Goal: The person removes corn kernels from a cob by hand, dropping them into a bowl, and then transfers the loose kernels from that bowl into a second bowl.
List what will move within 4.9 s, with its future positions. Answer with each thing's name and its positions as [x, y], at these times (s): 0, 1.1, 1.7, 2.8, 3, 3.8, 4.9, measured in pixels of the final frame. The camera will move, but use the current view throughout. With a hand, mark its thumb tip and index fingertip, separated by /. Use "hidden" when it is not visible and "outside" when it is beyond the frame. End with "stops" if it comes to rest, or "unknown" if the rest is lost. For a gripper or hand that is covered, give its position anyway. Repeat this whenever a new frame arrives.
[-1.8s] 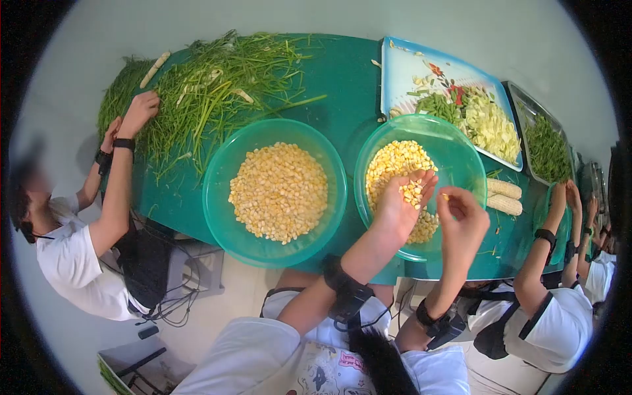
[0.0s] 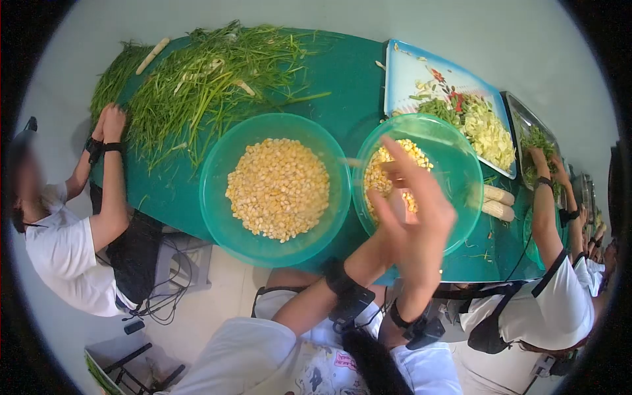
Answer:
right hand: [428, 187]/[435, 163] [434, 207]/[436, 202] [416, 210]/[419, 189] [412, 207]/[417, 198] [416, 205]/[421, 198] [411, 208]/[417, 190] [410, 204]/[415, 199]

